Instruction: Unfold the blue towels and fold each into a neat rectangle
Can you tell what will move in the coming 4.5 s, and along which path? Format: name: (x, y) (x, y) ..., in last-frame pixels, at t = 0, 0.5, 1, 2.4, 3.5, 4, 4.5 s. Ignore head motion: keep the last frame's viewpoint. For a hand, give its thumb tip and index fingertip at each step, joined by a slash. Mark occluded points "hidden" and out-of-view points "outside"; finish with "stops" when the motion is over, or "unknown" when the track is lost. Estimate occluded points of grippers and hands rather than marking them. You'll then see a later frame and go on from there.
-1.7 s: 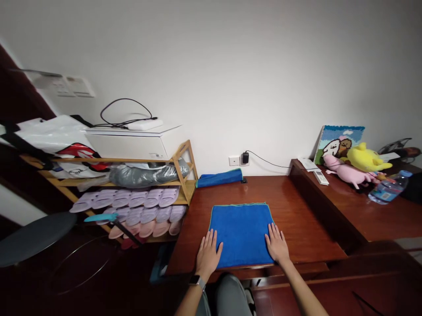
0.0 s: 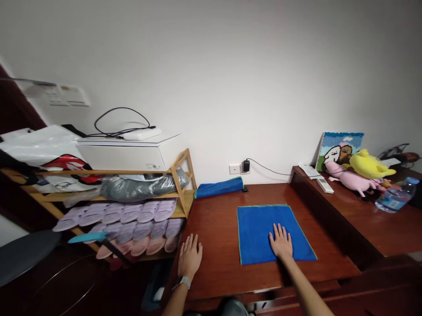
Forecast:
square blue towel with green trim: (272, 232) (275, 217) (279, 200) stops
long blue towel with green trim: (221, 186) (221, 186) (221, 186) (219, 189) (216, 166) (251, 243) (250, 269)
left hand: (198, 244)/(197, 235) (198, 244)/(196, 235) (196, 246)/(194, 237) (196, 251)/(196, 239) (198, 248)/(198, 237) (232, 251)/(231, 234) (202, 262)/(203, 254)
right hand: (270, 233)/(275, 224) (263, 221)/(268, 212) (269, 202)/(274, 197) (232, 184)/(231, 182) (227, 139)/(225, 136) (276, 109)/(275, 105) (304, 242)/(306, 246)

